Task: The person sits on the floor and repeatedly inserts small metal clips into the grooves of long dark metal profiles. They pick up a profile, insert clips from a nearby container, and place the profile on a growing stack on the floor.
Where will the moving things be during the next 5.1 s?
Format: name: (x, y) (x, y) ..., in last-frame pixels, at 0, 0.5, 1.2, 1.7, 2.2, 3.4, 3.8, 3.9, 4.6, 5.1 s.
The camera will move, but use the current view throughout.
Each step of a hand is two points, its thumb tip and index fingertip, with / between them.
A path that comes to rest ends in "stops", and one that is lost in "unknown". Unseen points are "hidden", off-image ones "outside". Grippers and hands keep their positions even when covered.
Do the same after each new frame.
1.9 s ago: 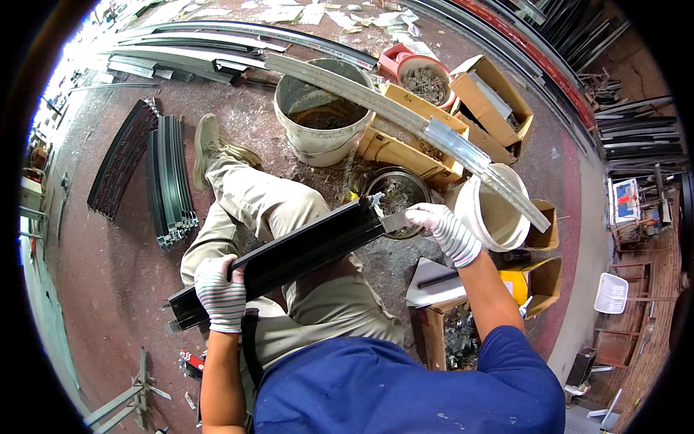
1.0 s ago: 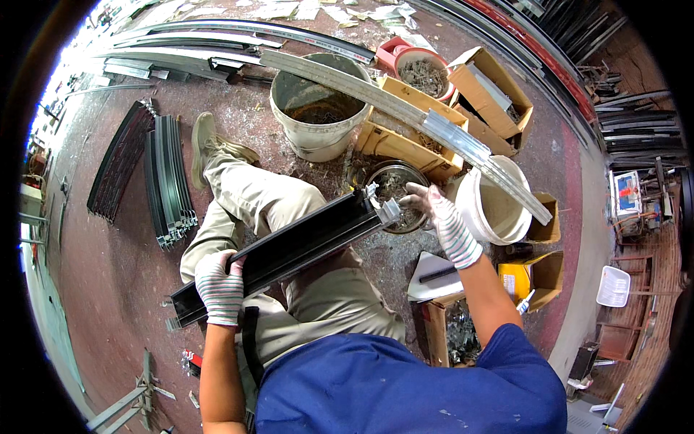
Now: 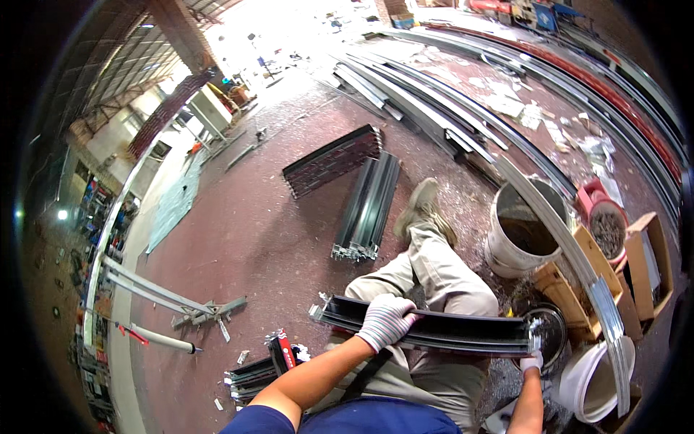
black metal profile with red tape: (429, 330) (427, 337) (435, 339) (436, 338) (435, 338) (421, 337) (411, 334) (395, 329) (252, 347) (275, 400)
silver corner bracket: (535, 341) (524, 343) (521, 344) (521, 345) (520, 346) (528, 342) (524, 329) (504, 313) hidden hidden
small metal clip: hidden hidden (546, 354) (528, 357) (527, 357) hidden hidden hidden hidden hidden
left hand: (411, 320)/(405, 317) (408, 321)/(405, 319) (404, 319)/(400, 314) (403, 318)/(400, 314) (404, 318)/(400, 314) (436, 322)/(428, 320) (437, 320)/(426, 317) (415, 311)/(404, 310) (240, 346)/(239, 351) (260, 397)/(264, 404)
right hand: (519, 350)/(522, 353) (535, 356)/(540, 350) (548, 353)/(552, 346) (534, 359)/(532, 353) (533, 361)/(531, 355) (528, 366)/(532, 352) (532, 353)/(538, 336) (524, 344)/(531, 323) (504, 311)/(511, 287) (493, 300)/(501, 279)

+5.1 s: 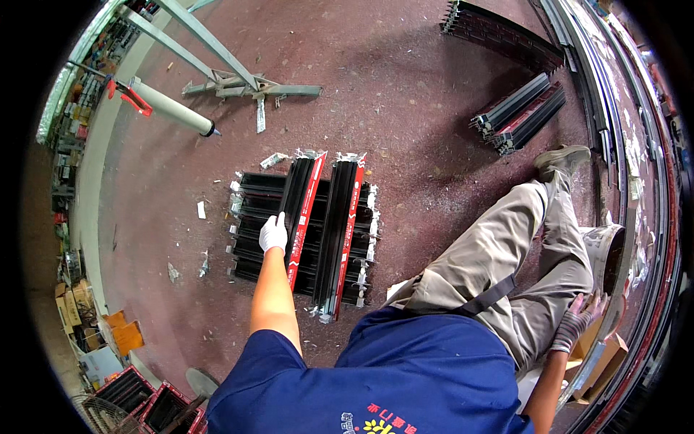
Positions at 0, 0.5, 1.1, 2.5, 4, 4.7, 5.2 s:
black metal profile with red tape: (297, 222) (312, 227) (314, 230) (310, 231) hidden hidden hidden
black metal profile with red tape: hidden hidden hidden hidden (555, 95) (548, 78) (544, 264)
left hand: (282, 211)/(278, 221) (303, 212)/(296, 221) (308, 217)/(299, 223) (309, 218)/(299, 222) (539, 116)/(531, 107) (537, 132)/(521, 124) (524, 276)/(527, 272)
right hand: (584, 296)/(599, 289) (587, 296)/(600, 292) (586, 298)/(599, 292) (585, 303)/(599, 299) (569, 307)/(587, 299) (538, 327)/(545, 328) (515, 326)/(522, 323)

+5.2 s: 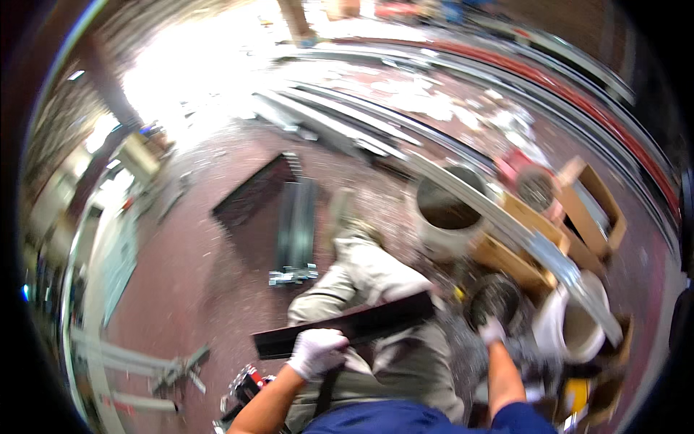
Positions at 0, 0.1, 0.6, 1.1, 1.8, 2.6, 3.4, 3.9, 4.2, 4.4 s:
black metal profile with red tape: (347, 328) (348, 329) (348, 333) (354, 333) (359, 332) stops
small metal clip: hidden hidden hidden (487, 297) (443, 328) (437, 329) hidden hidden hidden hidden
silver corner bracket: hidden hidden hidden hidden hidden hidden (568, 275) (571, 277) (567, 282) (538, 291)
left hand: (341, 353)/(336, 350) (353, 350)/(347, 347) (357, 352)/(350, 347) (350, 355)/(343, 353) stops
right hand: (476, 326)/(481, 314) (482, 328)/(485, 318) (490, 316)/(492, 313) (490, 306)/(490, 297) (452, 331)/(450, 323) (445, 335)/(441, 329) (563, 288)/(578, 266) (565, 288)/(578, 270) (559, 291)/(576, 275) (534, 305)/(547, 287)

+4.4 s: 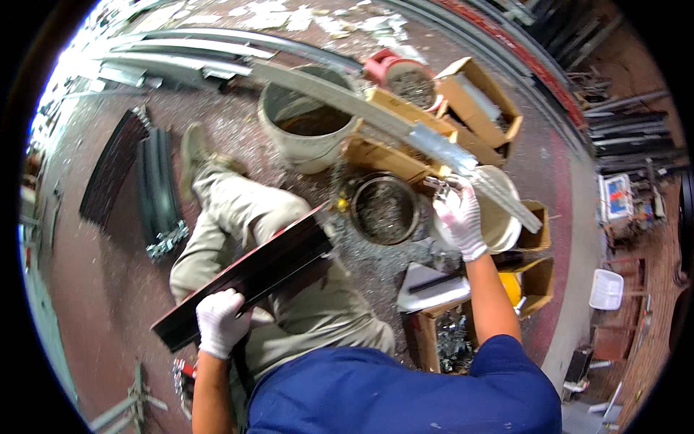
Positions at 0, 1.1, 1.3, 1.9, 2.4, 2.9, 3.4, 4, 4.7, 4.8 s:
silver corner bracket: (439, 187) (359, 235) (355, 235) stops
silver corner bracket: hidden hidden hidden hidden hidden (447, 143) (353, 205) (343, 209) (341, 215) (338, 216)
right hand: (437, 203)/(449, 181) (369, 239)/(365, 226) (364, 238)/(359, 226) (384, 248)/(375, 211) (408, 144)/(426, 122) (441, 149)/(454, 133) (369, 206)/(362, 194) (356, 207)/(349, 201) (370, 188)/(359, 193) (380, 179)/(366, 188)

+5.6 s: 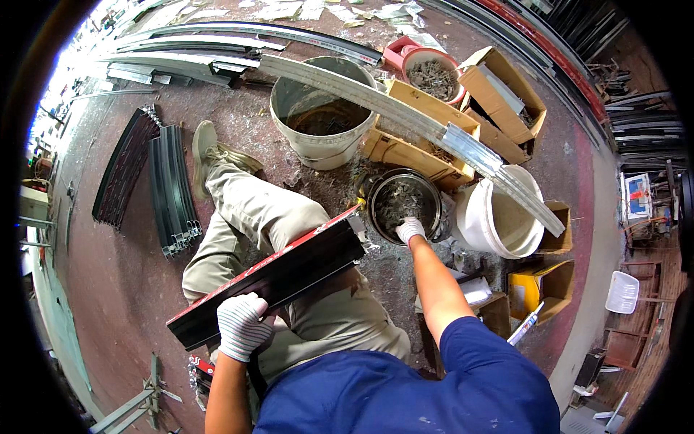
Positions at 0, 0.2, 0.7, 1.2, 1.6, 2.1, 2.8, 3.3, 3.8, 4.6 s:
black metal profile with red tape: (271, 282) (271, 281) (268, 284) (263, 286) (264, 282) (263, 281) (264, 280) (115, 245) (87, 318) (251, 305)
silver corner bracket: (369, 246) (368, 245) (358, 245) (347, 251) (343, 249) (343, 248) (343, 246) hidden hidden hidden
silver corner bracket: (356, 224) (355, 222) (344, 222) (336, 228) (332, 225) (332, 224) (332, 223) hidden hidden hidden
small metal clip: hidden hidden (391, 198) (359, 214) (350, 221) (349, 223) (343, 225) hidden hidden hidden
left hand: (273, 313)/(260, 315) (273, 314)/(259, 315) (269, 316)/(255, 314) (259, 323)/(243, 320) (254, 321)/(236, 316) (255, 321)/(235, 317) (255, 317)/(244, 312) (140, 284)/(135, 296) (65, 346)/(73, 341) (226, 339)/(227, 330)
right hand: (396, 228)/(402, 223) (405, 221)/(408, 219) (394, 209)/(394, 195) (364, 216)/(360, 213) (357, 217)/(352, 215) (357, 219)/(352, 216) (355, 239)/(339, 217) (396, 228)/(404, 203) (365, 214)/(372, 182) (299, 264)/(299, 242)

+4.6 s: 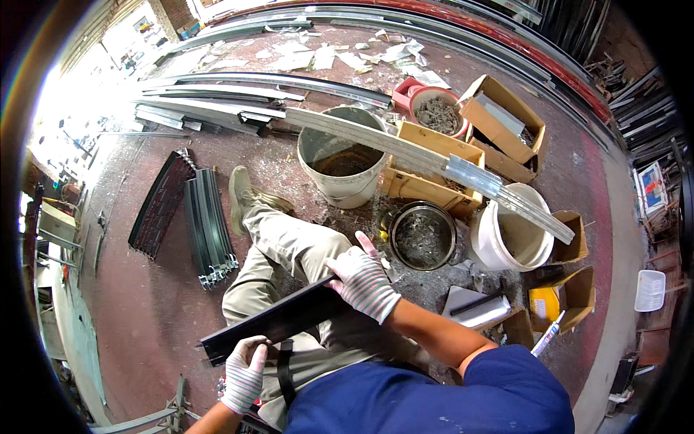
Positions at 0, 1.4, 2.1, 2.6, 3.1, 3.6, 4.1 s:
black metal profile with red tape: (287, 317) (313, 308) (300, 311) (299, 312) (303, 304) (296, 310) (311, 307)
left hand: (263, 346)/(264, 339) (278, 305)/(269, 305) (283, 304)/(276, 306) (283, 302)/(276, 306) (287, 293)/(278, 296) (280, 306)/(275, 307) (278, 303)/(269, 303)
right hand: (330, 283)/(330, 265) (415, 255)/(422, 247) (418, 257)/(419, 254) (418, 254)/(419, 252) (422, 250)/(427, 244) (417, 245)/(418, 242) (424, 241)/(425, 232)

